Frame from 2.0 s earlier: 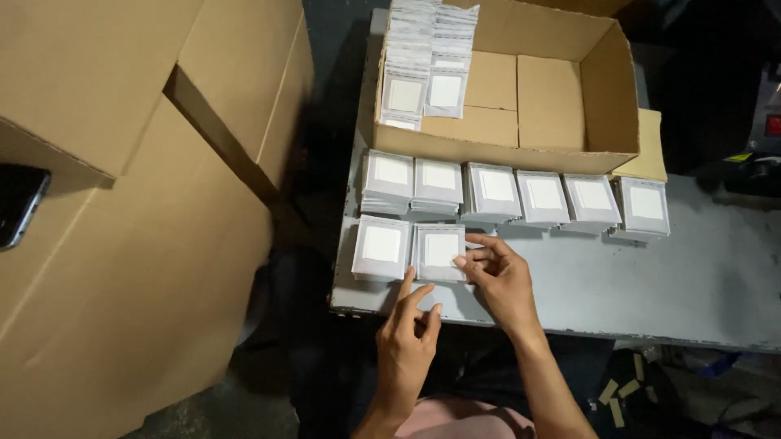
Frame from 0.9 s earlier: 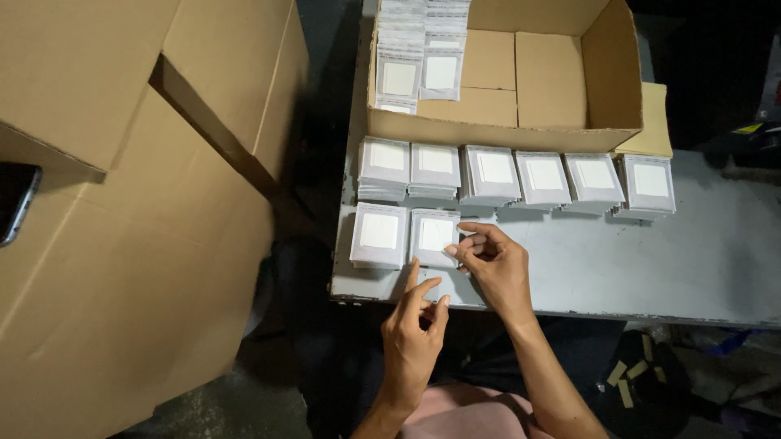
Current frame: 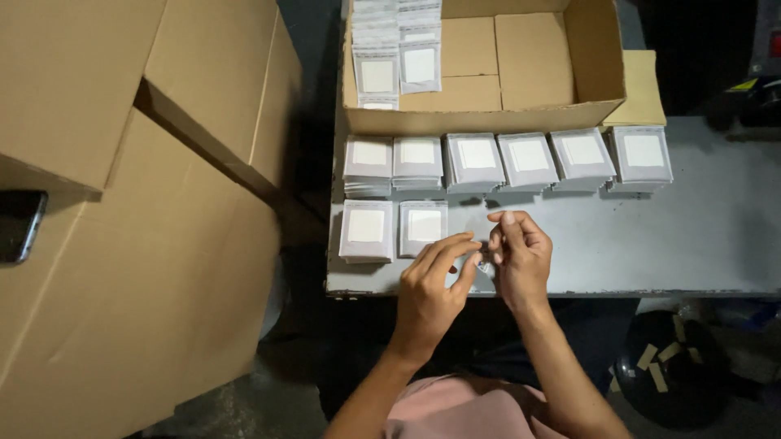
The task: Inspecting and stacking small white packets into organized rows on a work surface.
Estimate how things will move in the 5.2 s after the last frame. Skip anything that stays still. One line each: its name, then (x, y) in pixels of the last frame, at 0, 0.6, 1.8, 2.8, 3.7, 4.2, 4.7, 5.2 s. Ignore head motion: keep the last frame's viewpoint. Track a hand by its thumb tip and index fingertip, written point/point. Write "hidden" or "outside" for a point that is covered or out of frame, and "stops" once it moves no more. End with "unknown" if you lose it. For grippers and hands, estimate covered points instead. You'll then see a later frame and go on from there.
small white packet: (420, 67) (420, 67) (419, 76) (481, 236) (492, 242) (485, 254) (501, 245) (495, 248)
left hand: (478, 253)/(480, 245) (414, 70)/(417, 66) (392, 62)/(399, 66) (477, 215)/(471, 221) (487, 243)/(477, 243) (475, 238)/(475, 240) (501, 261)/(483, 252) (486, 247)/(475, 236)
right hand: (506, 215)/(489, 216) (493, 77)/(493, 62) (423, 71)/(429, 69) (497, 226)/(493, 222) (501, 221)/(497, 223) (496, 226)/(491, 225) (503, 227)/(500, 229) (495, 234)/(501, 225)

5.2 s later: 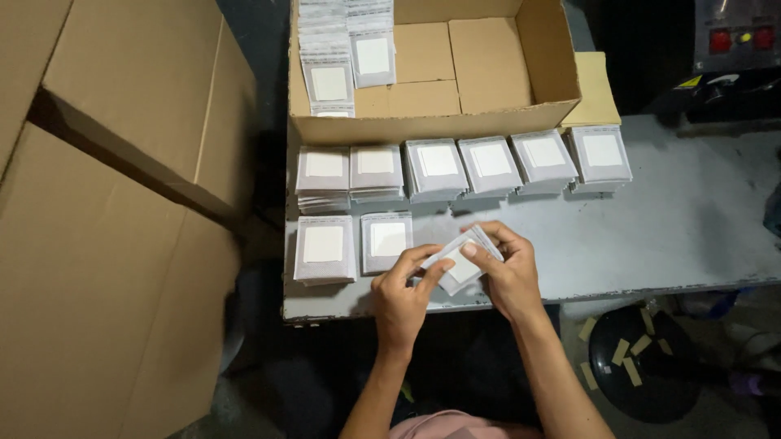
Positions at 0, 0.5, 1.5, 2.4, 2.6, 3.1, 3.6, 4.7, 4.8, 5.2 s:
small white packet: (463, 260) (470, 256) (472, 244) (474, 246) (477, 252) (467, 228) (452, 240) (447, 233) (446, 235) (448, 261)
left hand: (451, 261)/(439, 249) (452, 261)/(445, 256) (456, 263)/(442, 271) (454, 266)/(442, 248) (449, 270)/(455, 252) (442, 269)/(451, 236) (445, 256)/(435, 249) (431, 255)/(424, 245) (425, 254)/(425, 249) (426, 252)/(429, 260)
right hand: (461, 246)/(466, 235) (461, 244)/(465, 240) (474, 232)/(480, 231) (478, 235)/(488, 233) (474, 250)/(485, 240) (490, 240)/(494, 206) (458, 253)/(473, 217) (468, 242)/(467, 224) (466, 246)/(465, 229) (448, 257)/(453, 256)

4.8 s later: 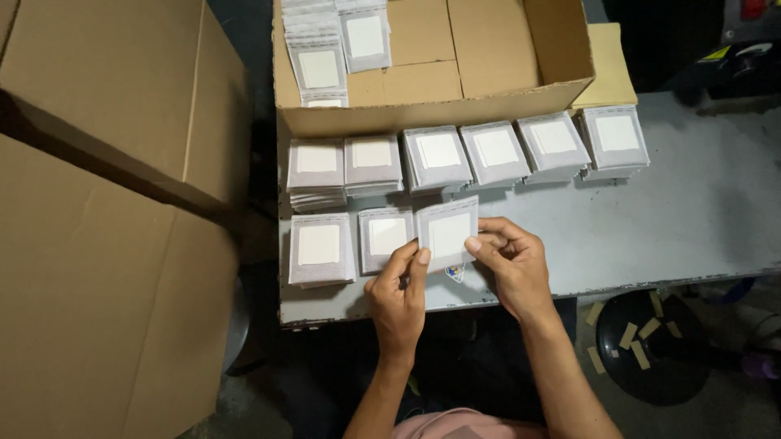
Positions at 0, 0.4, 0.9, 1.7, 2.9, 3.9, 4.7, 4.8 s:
small white packet: (448, 233) (450, 262) (447, 272) (458, 241) (447, 246) (420, 251) (375, 248) (375, 246)
left hand: (426, 256)/(425, 249) (427, 254)/(430, 261) (424, 251)/(433, 269) (444, 256)/(442, 263) (433, 267)/(421, 252) (404, 306)/(397, 306) (376, 299)/(374, 302) (379, 299)/(374, 302)
right hand: (470, 244)/(469, 226) (450, 257)/(456, 255) (462, 234)/(449, 244) (457, 248)/(463, 232) (462, 240)/(459, 224) (442, 252)/(453, 216) (395, 250)/(409, 226) (394, 251)/(408, 227)

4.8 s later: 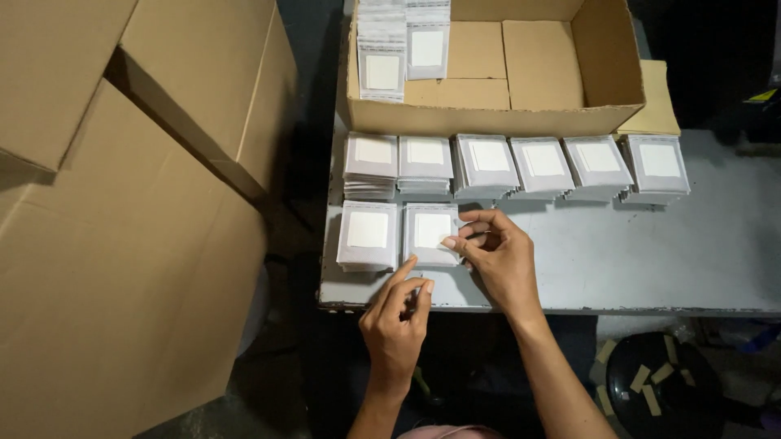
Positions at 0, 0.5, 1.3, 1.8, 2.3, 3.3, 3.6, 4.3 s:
small white packet: (427, 50) (427, 50) (427, 50) (427, 50) (423, 52) (515, 140) (501, 234) (488, 268)
left hand: (428, 284)/(423, 286) (426, 282)/(423, 284) (464, 197)/(456, 198) (405, 46)/(412, 32) (398, 53)/(400, 51) (446, 51)/(440, 55) (499, 225)/(492, 205) (484, 245)/(479, 242)
right hand: (445, 241)/(459, 221) (455, 231)/(460, 221) (485, 220)/(483, 219) (521, 85)/(526, 72) (435, 56)/(450, 34) (527, 152)/(537, 166) (509, 243)/(510, 239) (505, 254)/(503, 255)

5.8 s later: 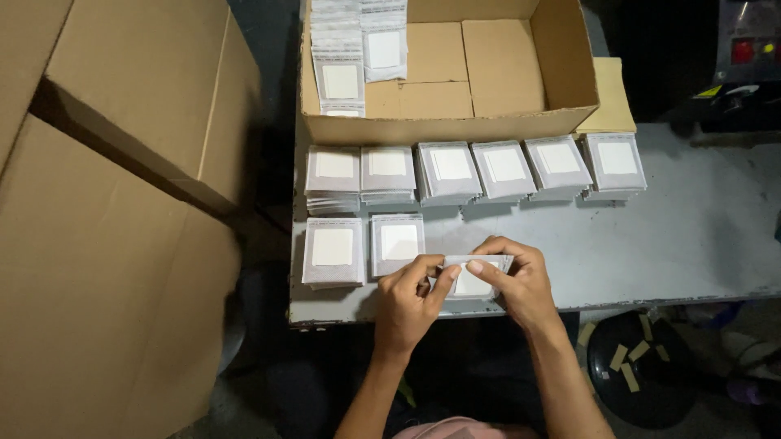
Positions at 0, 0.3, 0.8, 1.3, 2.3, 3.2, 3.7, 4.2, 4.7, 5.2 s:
small white packet: (476, 278) (468, 289) (466, 275) (449, 277) (460, 268) (458, 263) (463, 269) (462, 294) (482, 267) (463, 274)
left hand: (455, 267)/(449, 268) (453, 263)/(451, 272) (460, 269)/(445, 277) (449, 268)/(438, 281) (452, 269)/(438, 283) (458, 266)/(437, 295) (443, 262)/(434, 288) (448, 267)/(448, 283) (441, 264)/(449, 258) (446, 267)/(438, 252)
right hand: (465, 264)/(470, 260) (459, 277)/(461, 263) (473, 255)/(475, 261) (466, 264)/(468, 265) (483, 255)/(484, 253) (479, 257)/(479, 265) (471, 268)/(483, 276) (467, 272)/(471, 279) (483, 270)/(490, 262) (477, 276)/(467, 281)

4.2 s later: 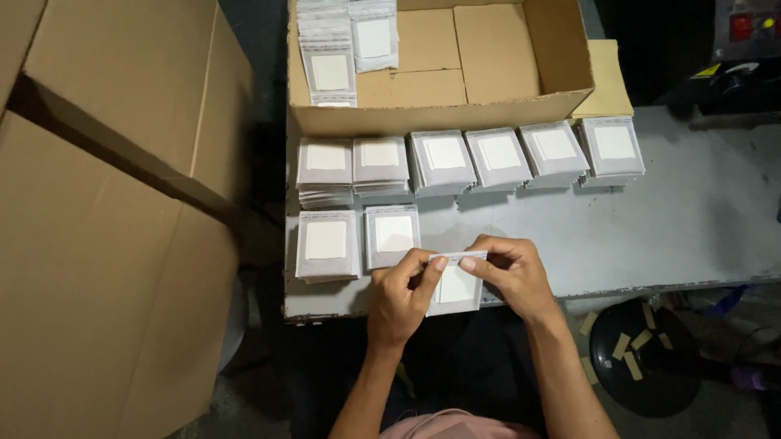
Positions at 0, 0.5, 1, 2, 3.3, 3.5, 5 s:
small white packet: (455, 283) (476, 255) (455, 263) (456, 261) (457, 236) (458, 243) (471, 233)
left hand: (440, 256)/(441, 272) (433, 252)/(441, 247) (439, 256)/(431, 242) (443, 258)/(422, 228) (449, 261)/(411, 219) (454, 264)/(418, 222) (453, 264)/(439, 281)
right hand: (461, 260)/(465, 268) (477, 258)/(484, 250) (471, 264)/(461, 270) (470, 262)/(480, 211) (457, 262)/(458, 229) (470, 244)/(468, 245) (473, 243)/(475, 220)

